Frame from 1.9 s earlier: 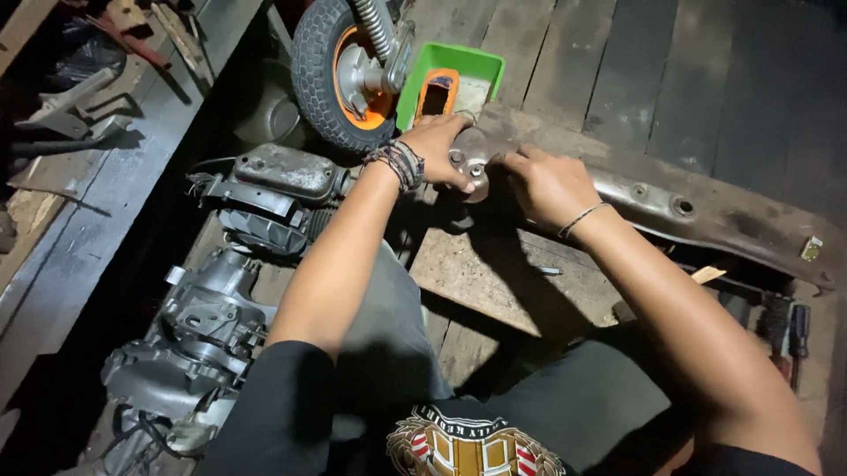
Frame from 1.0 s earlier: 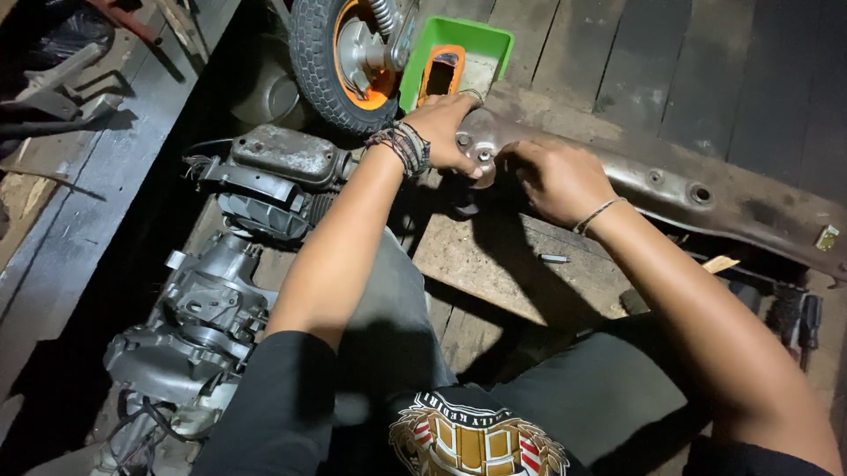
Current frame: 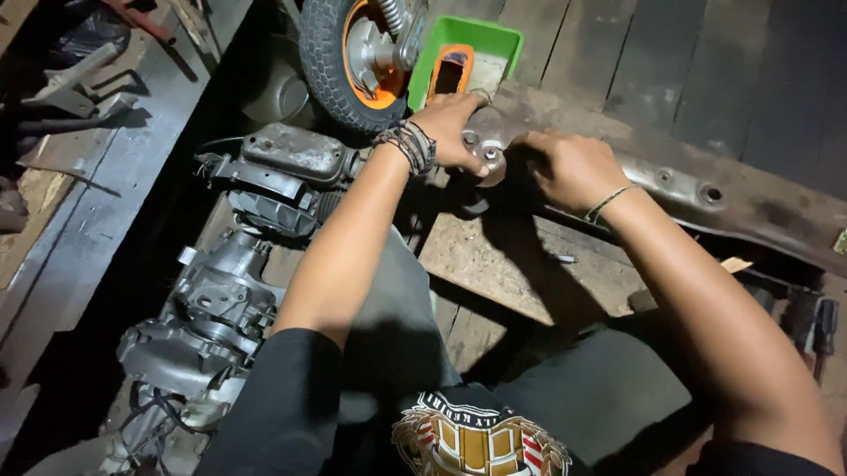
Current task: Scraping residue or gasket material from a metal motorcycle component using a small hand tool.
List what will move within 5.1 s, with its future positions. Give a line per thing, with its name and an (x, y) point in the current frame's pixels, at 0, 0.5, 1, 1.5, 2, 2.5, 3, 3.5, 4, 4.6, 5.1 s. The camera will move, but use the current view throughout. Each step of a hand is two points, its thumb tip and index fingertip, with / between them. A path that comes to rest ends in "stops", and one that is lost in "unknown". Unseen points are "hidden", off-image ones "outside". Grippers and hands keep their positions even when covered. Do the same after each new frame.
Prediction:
right hand: (533, 173)/(523, 144) (534, 167)/(513, 146) (527, 167)/(512, 142) (527, 166)/(511, 142) (533, 175)/(519, 150) (530, 185)/(517, 158) (524, 196)/(514, 167) (525, 195)/(515, 164) (527, 196)/(521, 163) (524, 202)/(521, 171) (527, 197)/(522, 163)

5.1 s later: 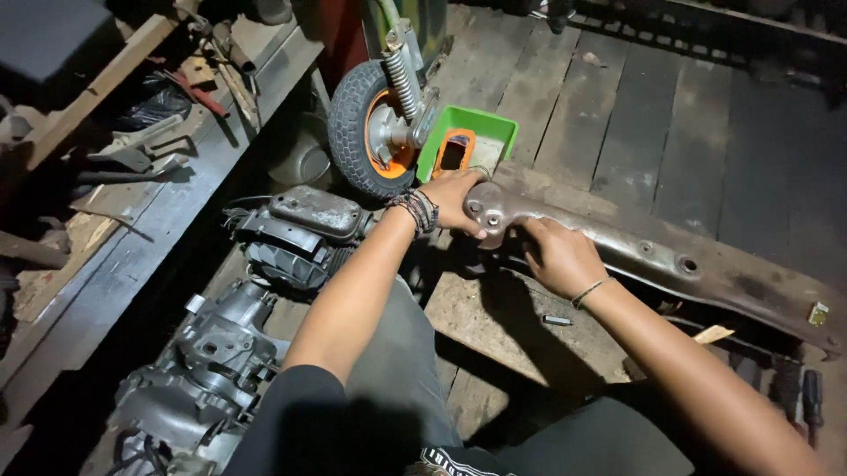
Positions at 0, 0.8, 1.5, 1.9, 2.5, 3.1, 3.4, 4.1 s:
small dark scraping tool: hidden hidden (517, 237) (538, 228) (534, 218) (469, 193) (456, 221) (452, 214)
left hand: (486, 240)/(483, 179) (486, 239)/(487, 179) (488, 237)/(485, 178) (486, 235)/(490, 174) (516, 207)/(505, 193) (478, 201)/(473, 195) (471, 230)/(470, 221) (456, 222)/(452, 215)
right hand: (526, 258)/(521, 228) (518, 261)/(510, 238) (523, 249)/(513, 229) (539, 237)/(535, 219) (535, 229)/(538, 204) (518, 240)/(548, 197) (540, 246)/(552, 199) (545, 248)/(553, 203)

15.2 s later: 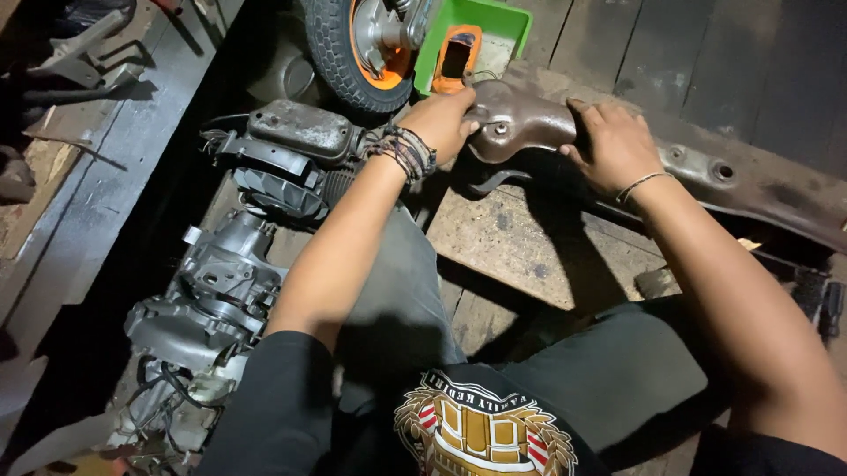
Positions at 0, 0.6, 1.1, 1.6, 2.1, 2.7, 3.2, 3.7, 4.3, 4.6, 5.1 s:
left hand: (471, 123)/(466, 119) (470, 121)/(470, 107) (472, 136)/(466, 126) (467, 131)/(460, 119) (468, 139)/(462, 127) (461, 130)/(457, 121) (471, 144)/(466, 139) (465, 135)/(457, 125) (467, 136)/(459, 124) (464, 132)/(459, 117) (470, 136)/(466, 128)

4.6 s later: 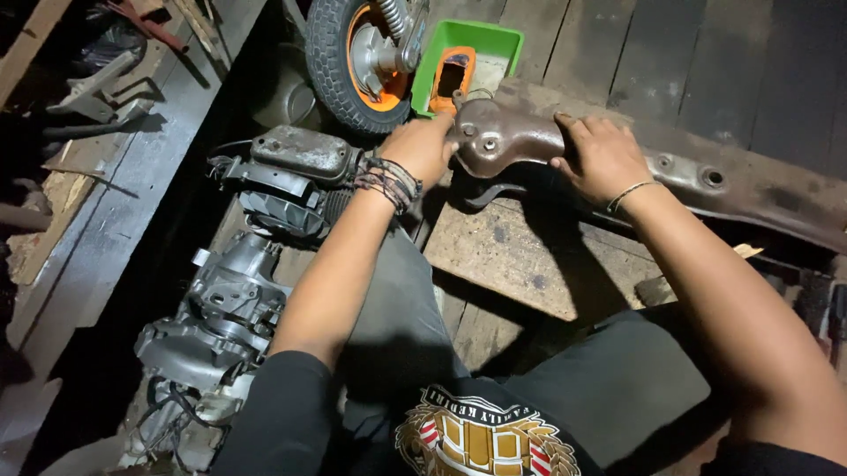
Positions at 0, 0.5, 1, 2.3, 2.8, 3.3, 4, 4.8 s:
long brown metal fork: (652, 164) (653, 164) (650, 165) (645, 161) (644, 162) (646, 163) (636, 159) (637, 160)
small dark scraping tool: hidden hidden hidden (522, 137) (525, 150) (528, 142) (498, 134) (489, 130)
left hand: (453, 148)/(448, 134) (458, 152)/(455, 144) (456, 146)/(455, 135) (463, 120)/(458, 99) (464, 139)/(461, 125) (455, 135)/(457, 108) (452, 142)/(457, 115) (447, 141)/(459, 102)
right hand: (554, 162)/(559, 119) (555, 161)/(560, 120) (556, 162)/(557, 120) (531, 143)/(529, 125) (533, 158)/(531, 141) (540, 160)/(538, 140) (518, 139)/(511, 118) (530, 132)/(495, 109)

